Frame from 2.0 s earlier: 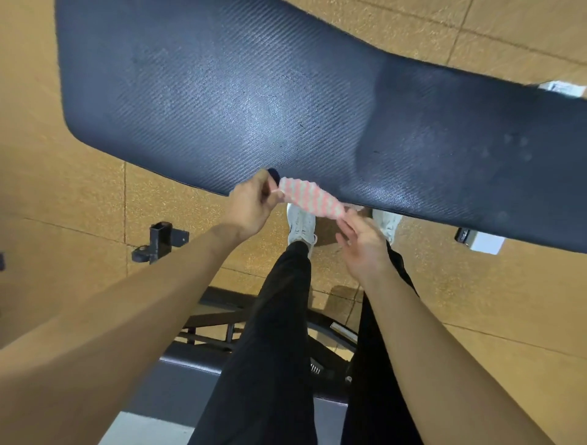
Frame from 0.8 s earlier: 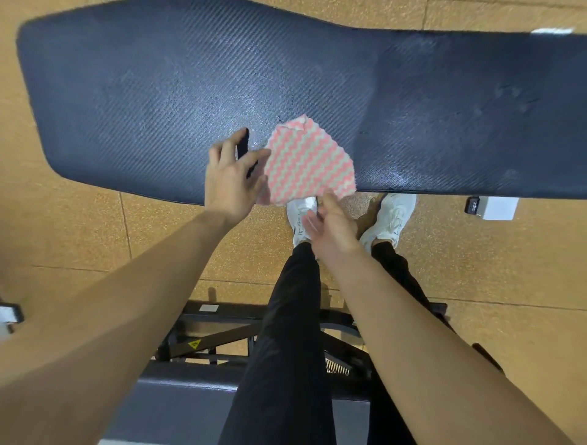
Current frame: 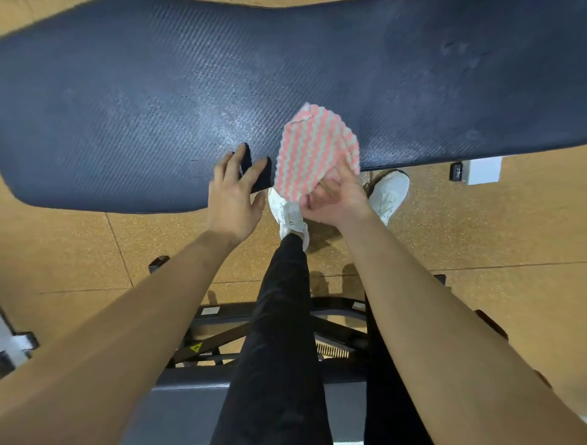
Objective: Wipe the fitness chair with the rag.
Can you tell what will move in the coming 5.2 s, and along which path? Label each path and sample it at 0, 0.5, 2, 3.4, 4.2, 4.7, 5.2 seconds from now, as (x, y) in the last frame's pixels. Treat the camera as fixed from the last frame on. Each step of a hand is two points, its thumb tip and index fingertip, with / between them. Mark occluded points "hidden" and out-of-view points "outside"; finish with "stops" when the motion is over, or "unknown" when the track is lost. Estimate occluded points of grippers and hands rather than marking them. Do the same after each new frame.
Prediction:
pink and white striped rag: (315, 151) (404, 144) (536, 125) outside (521, 108) (560, 14) (448, 64)
left hand: (260, 194)/(260, 161) (332, 171)/(339, 135) (459, 149)/(484, 86) (473, 135)/(482, 69) (465, 133)/(480, 80) (420, 140)/(421, 89) (370, 145)/(371, 109)
right hand: (336, 151)/(317, 177) (448, 142)/(416, 149) (568, 124)/(542, 137) outside (482, 150)/(503, 100) (507, 34)/outside (415, 106)/(416, 60)

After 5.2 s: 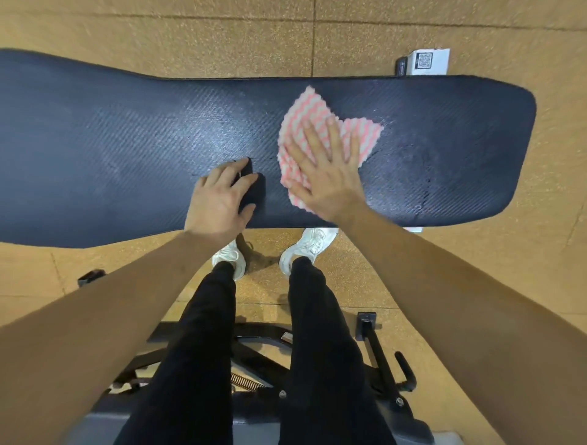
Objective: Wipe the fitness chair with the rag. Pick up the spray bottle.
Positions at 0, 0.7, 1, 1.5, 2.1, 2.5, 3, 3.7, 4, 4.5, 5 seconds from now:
pink and white striped rag: (318, 145) (214, 187) (184, 220) (237, 354) outside outside outside outside outside outside outside
left hand: (248, 208)/(249, 176) (172, 249)/(168, 232) (131, 257)/(130, 241) (214, 356)/(223, 308) outside outside outside outside outside outside outside
right hand: (288, 179)/(292, 137) (212, 223)/(185, 193) (175, 254)/(167, 250) (228, 374)/(230, 341) outside outside outside outside outside outside outside

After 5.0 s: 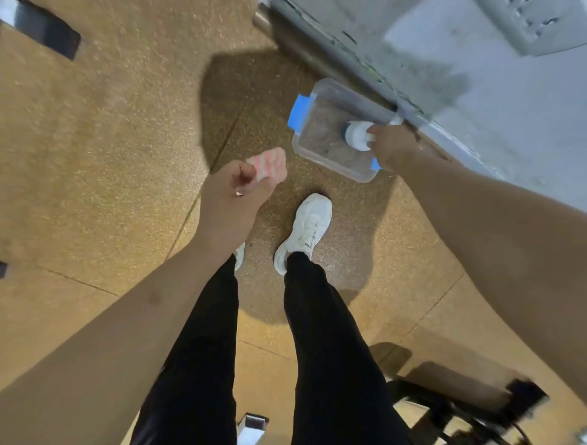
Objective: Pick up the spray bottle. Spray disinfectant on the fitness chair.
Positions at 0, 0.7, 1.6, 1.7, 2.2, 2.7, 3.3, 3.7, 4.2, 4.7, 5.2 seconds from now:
pink and white striped rag: (267, 168) (339, 172) hidden hidden hidden outside outside outside outside outside hidden
white and teal spray bottle: (360, 136) (441, 202) hidden hidden outside outside outside outside outside outside outside
left hand: (273, 179)/(257, 189) (317, 184)/(336, 151) unknown
right hand: (375, 145)/(374, 134) outside unknown

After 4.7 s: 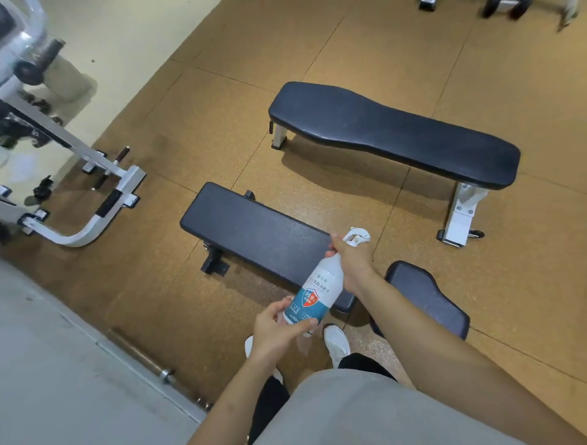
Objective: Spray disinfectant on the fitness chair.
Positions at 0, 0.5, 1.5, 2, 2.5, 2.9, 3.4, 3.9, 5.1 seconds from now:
white and teal spray bottle: (322, 286) (293, 287) (368, 378) (394, 401) (364, 362) (310, 324) (237, 292) (183, 270) (140, 196)
left hand: (314, 320)/(294, 300) (279, 319)/(274, 289) (331, 406)/(343, 360) (358, 427)/(366, 379) (333, 398)/(338, 354) (287, 365)/(291, 321) (227, 332)/(226, 304) (172, 305)/(171, 283) (108, 209)/(127, 202)
right hand: (330, 234)/(336, 241) (313, 233)/(319, 239) (415, 343)/(421, 357) (447, 371)/(455, 385) (404, 317)/(412, 332) (338, 272)/(342, 285) (243, 241)/(256, 241) (188, 221)/(197, 224) (166, 173)/(171, 177)

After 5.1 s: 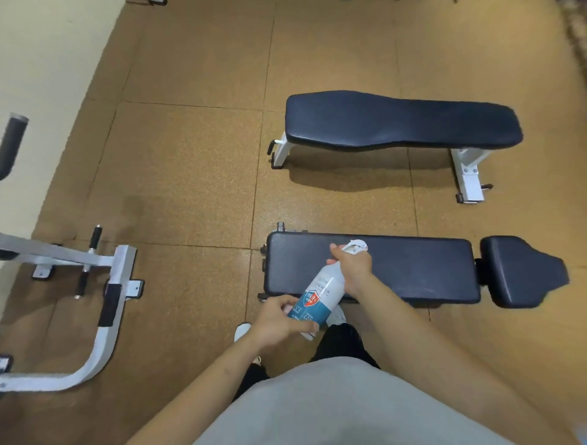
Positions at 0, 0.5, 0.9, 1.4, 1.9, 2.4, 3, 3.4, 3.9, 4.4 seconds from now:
white and teal spray bottle: (324, 291) (306, 328) (322, 327) (327, 299) (246, 166) (252, 99) (298, 62) (308, 42) outside outside
left hand: (319, 327)/(303, 304) (281, 364)/(279, 328) (298, 356)/(296, 323) (301, 318)/(300, 292) (219, 184)/(234, 176) (233, 115)/(241, 110) (278, 70)/(284, 71) (283, 45)/(292, 55) outside/(285, 7) outside
right hand: (329, 249)/(336, 251) (328, 285)/(336, 290) (357, 294)/(357, 303) (367, 268)/(362, 278) (269, 138)/(277, 135) (279, 66)/(285, 71) (324, 43)/(332, 47) (336, 27)/(340, 28) outside/(325, 2) outside

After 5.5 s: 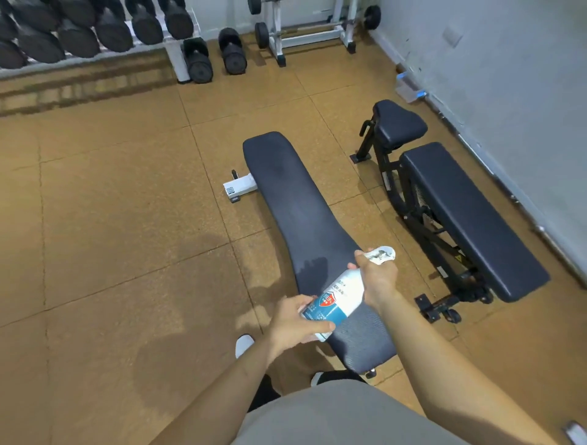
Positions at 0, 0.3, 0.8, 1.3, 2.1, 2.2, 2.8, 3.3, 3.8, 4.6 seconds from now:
white and teal spray bottle: (341, 296) (305, 281) (294, 257) (284, 184) (269, 137) (266, 136) (275, 180) (305, 239) (332, 290) (338, 332)
left hand: (332, 329)/(319, 304) (292, 310)/(287, 287) (279, 279)/(275, 259) (273, 198)/(266, 182) (253, 146)/(256, 144) (249, 145)/(252, 143) (254, 183)/(263, 178) (281, 243)/(289, 231) (312, 289)/(319, 274) (317, 320)/(326, 308)
right hand: (356, 253)/(364, 253) (327, 241)/(336, 242) (319, 221)/(326, 224) (306, 155)/(312, 159) (293, 119)/(297, 119) (290, 119)/(294, 116) (308, 169)/(311, 172) (342, 231)/(345, 236) (374, 290)/(378, 298) (380, 345)/(381, 355)

